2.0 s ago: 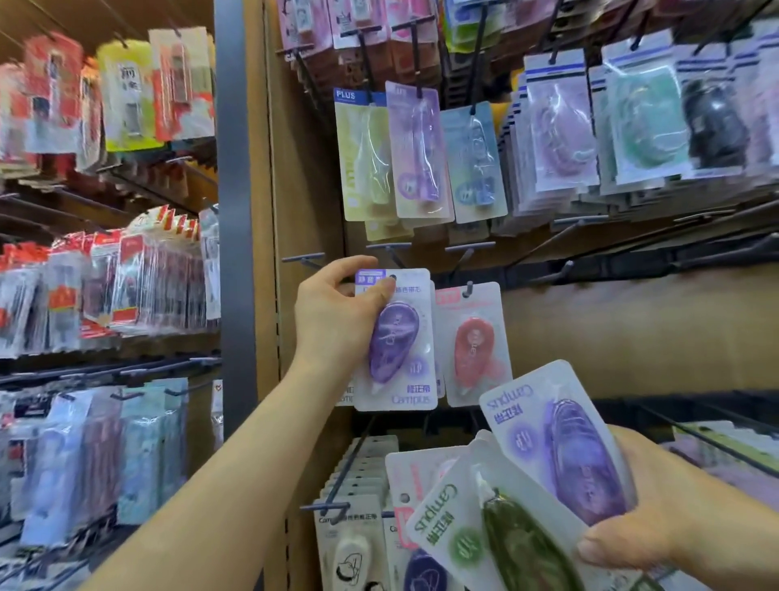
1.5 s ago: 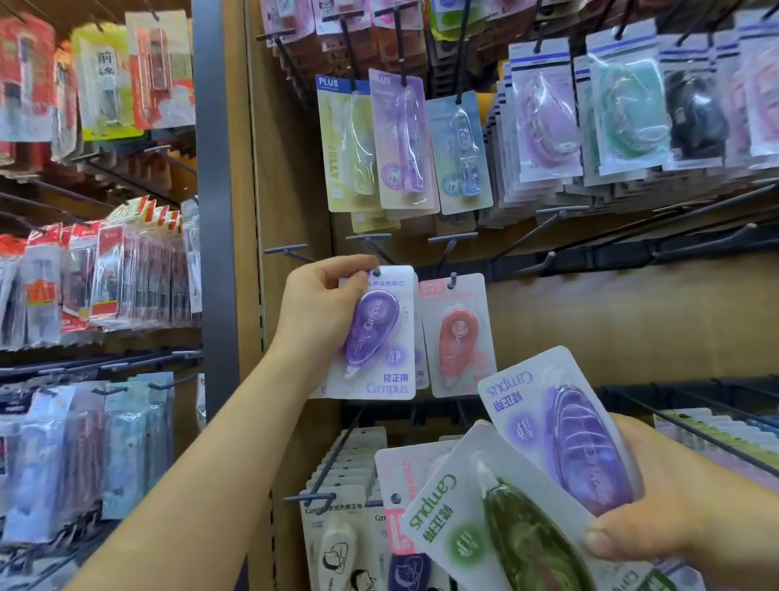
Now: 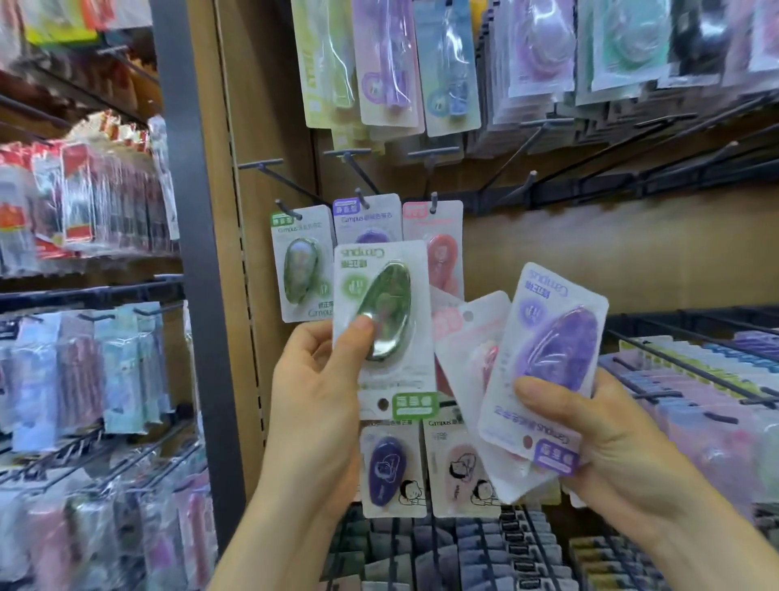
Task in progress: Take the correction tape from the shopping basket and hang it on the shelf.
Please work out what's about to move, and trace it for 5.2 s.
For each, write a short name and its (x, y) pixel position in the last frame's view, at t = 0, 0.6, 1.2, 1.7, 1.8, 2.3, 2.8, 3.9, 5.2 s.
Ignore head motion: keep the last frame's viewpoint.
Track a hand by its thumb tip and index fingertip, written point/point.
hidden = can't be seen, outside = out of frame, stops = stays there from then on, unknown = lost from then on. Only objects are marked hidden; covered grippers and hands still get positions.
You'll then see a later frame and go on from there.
green correction tape pack: (383, 327) (302, 332) (280, 264) (282, 265) (283, 267) (298, 268) (303, 265) (297, 261) (297, 261)
purple correction tape pack: (548, 363) (448, 325) (378, 320) (375, 324) (368, 320) (355, 309) (398, 302) (468, 339) (466, 401)
pink correction tape pack: (446, 319) (307, 422) (267, 379) (290, 398) (283, 392) (262, 391) (296, 352) (286, 436) (283, 547)
pink correction tape pack: (477, 372) (387, 391) (317, 356) (324, 366) (317, 368) (304, 355) (342, 333) (405, 348) (438, 483)
left hand: (372, 321)/(370, 322) (270, 338)/(280, 318) (263, 204)/(259, 183) (269, 195)/(267, 177) (271, 196)/(271, 178) (286, 217)/(281, 196) (284, 244)/(291, 226) (271, 362)/(315, 342) (408, 430)/(420, 438)
right hand: (536, 415)/(488, 356) (460, 409)/(411, 326) (357, 370)/(335, 326) (360, 378)/(349, 306) (349, 378)/(345, 257) (334, 349)/(326, 264) (372, 342)/(364, 308) (456, 359)/(443, 282) (498, 446)/(423, 342)

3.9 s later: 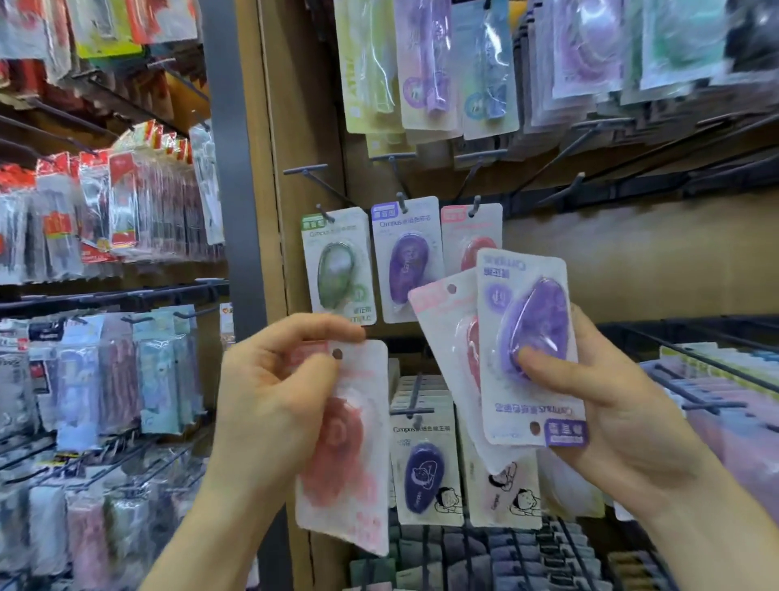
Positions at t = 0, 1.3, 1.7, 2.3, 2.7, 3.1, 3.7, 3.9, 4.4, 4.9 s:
purple correction tape pack: (531, 345) (552, 413) (490, 319) (396, 251) (396, 243) (396, 252) (394, 258) (390, 206) stops
pink correction tape pack: (341, 441) (352, 555) (469, 529) (333, 418) (316, 391) (294, 392) (302, 407) (315, 393) (391, 444) (381, 411)
pink correction tape pack: (463, 353) (507, 495) (593, 454) (417, 384) (395, 354) (377, 351) (380, 368) (387, 325) (467, 295) (494, 275)
left hand: (321, 366)/(370, 346) (474, 439)/(480, 446) (491, 398)/(514, 427) (376, 321)/(383, 351) (362, 297)/(377, 305) (352, 286)/(367, 312) (360, 288)/(365, 324) (345, 268)/(368, 285) (432, 343)/(437, 374) (419, 296)/(425, 315)
right hand: (524, 365)/(497, 287) (567, 457)/(483, 348) (501, 302)/(478, 321) (424, 212)/(412, 241) (419, 204)/(412, 231) (418, 214)/(411, 238) (418, 225)/(455, 283) (393, 383)/(377, 327) (542, 261)/(508, 274) (531, 270)/(550, 221)

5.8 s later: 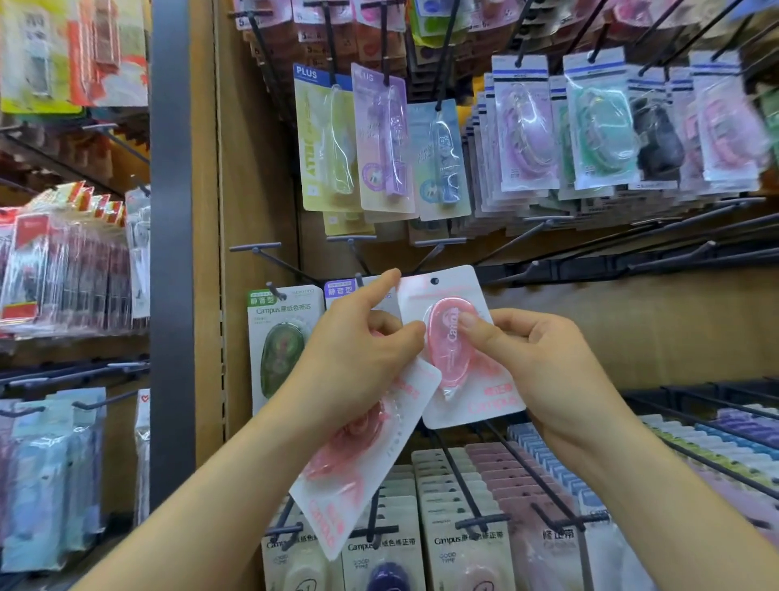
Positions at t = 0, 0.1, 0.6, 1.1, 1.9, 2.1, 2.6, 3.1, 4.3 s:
pink correction tape pack: (359, 441) (356, 442) (344, 442) (355, 432) (446, 427) (455, 370) (452, 354) (445, 350) (430, 382)
pink correction tape pack: (456, 345) (456, 346) (449, 352) (435, 348) (435, 348) hidden hidden hidden hidden
left hand: (422, 319)/(402, 255) (418, 319)/(401, 256) (404, 315)/(415, 310) (379, 284)/(385, 327) (418, 353)/(419, 325) (417, 333)/(412, 275) (416, 324)/(410, 275) (393, 385)/(389, 312) outside
right hand: (459, 321)/(449, 323) (458, 318)/(447, 323) (450, 328)/(451, 338) (399, 382)/(414, 348) (436, 420)/(459, 326) (446, 356)/(478, 267) (443, 323)/(455, 282) (439, 335)/(462, 282) outside/(590, 512)

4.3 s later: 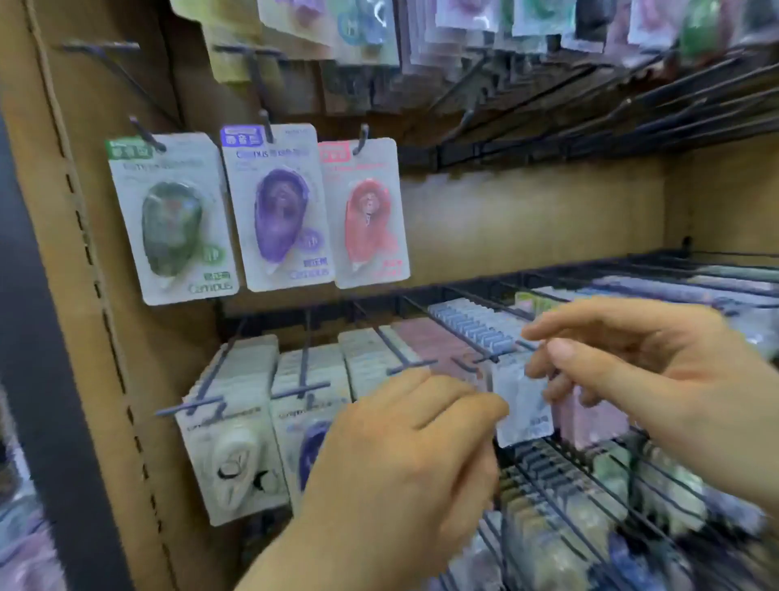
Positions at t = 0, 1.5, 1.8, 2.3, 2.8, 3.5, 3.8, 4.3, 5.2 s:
left hand: (490, 419)/(501, 405) outside outside outside outside outside outside outside outside
right hand: (576, 370)/(521, 330) outside outside outside outside outside outside outside outside

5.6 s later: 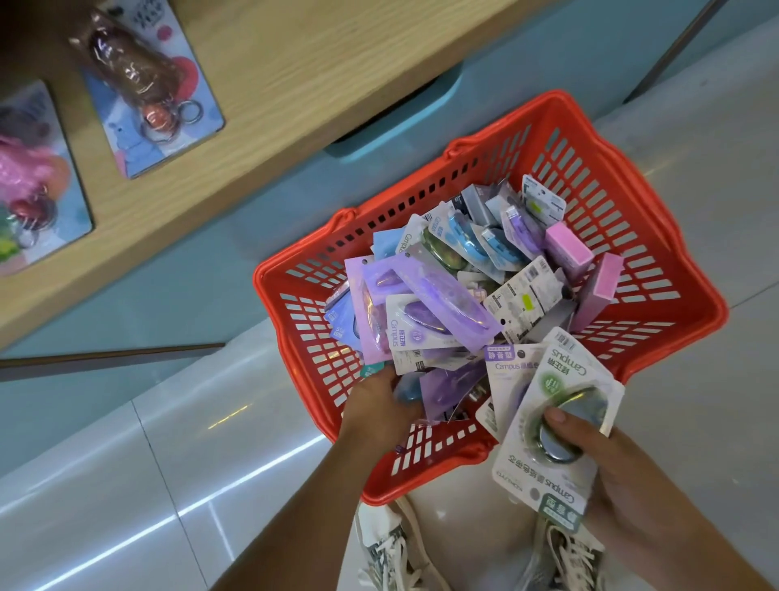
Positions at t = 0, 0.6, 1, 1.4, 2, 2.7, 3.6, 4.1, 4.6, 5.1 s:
purple correction tape pack: (514, 384) (568, 369) hidden hidden hidden hidden hidden hidden hidden hidden
green correction tape pack: (560, 426) (634, 478) hidden hidden hidden hidden hidden hidden hidden hidden
green correction tape pack: (489, 417) (503, 405) hidden hidden hidden hidden hidden hidden hidden hidden
long blue correction tape pack: (402, 385) (377, 331) hidden hidden hidden hidden hidden hidden hidden hidden
left hand: (429, 393)/(413, 375) (324, 393)/(324, 345) unknown
right hand: (551, 435)/(514, 392) (671, 416)/(553, 326) unknown

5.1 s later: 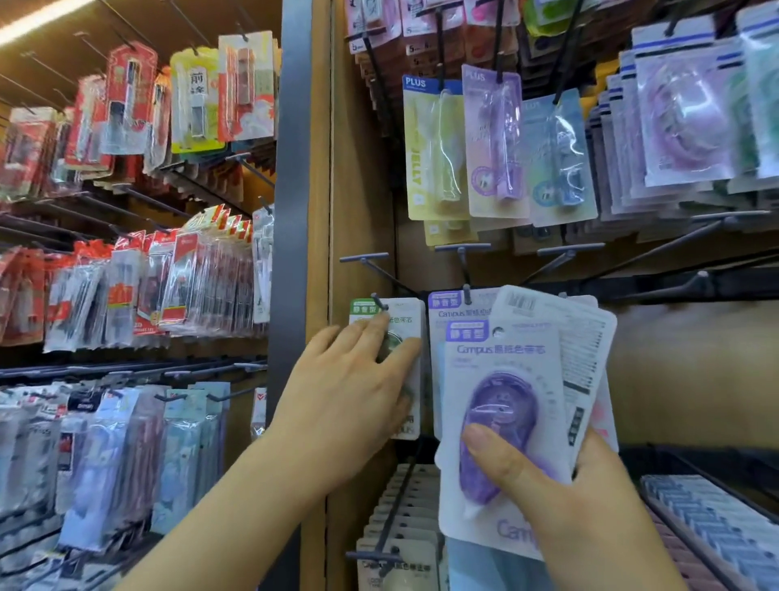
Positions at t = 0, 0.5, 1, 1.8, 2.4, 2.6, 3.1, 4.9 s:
purple correction tape pack: (503, 433) (518, 420) (487, 421) (404, 356) (476, 361) (469, 362) (474, 363) (486, 330)
green correction tape pack: (570, 359) (590, 370) (588, 395) (668, 421) (651, 431) (646, 431) (657, 444) (557, 471)
long blue correction tape pack: (487, 563) (522, 579) (536, 573) (628, 531) (626, 539) (620, 538) (624, 562) outside
left hand: (400, 402)/(400, 351) (554, 533)/(499, 382) (478, 479)/(458, 388) (406, 376)/(357, 352) (495, 398)/(438, 326) (491, 382)/(439, 331) (502, 388)/(451, 352) (499, 468)/(507, 503)
right hand: (482, 458)/(483, 376) (510, 424)/(502, 362) (506, 356)/(469, 348) (629, 427)/outside (638, 458)/(624, 378) (634, 462)/(620, 380) (632, 462)/(751, 330) (617, 504)/(585, 478)

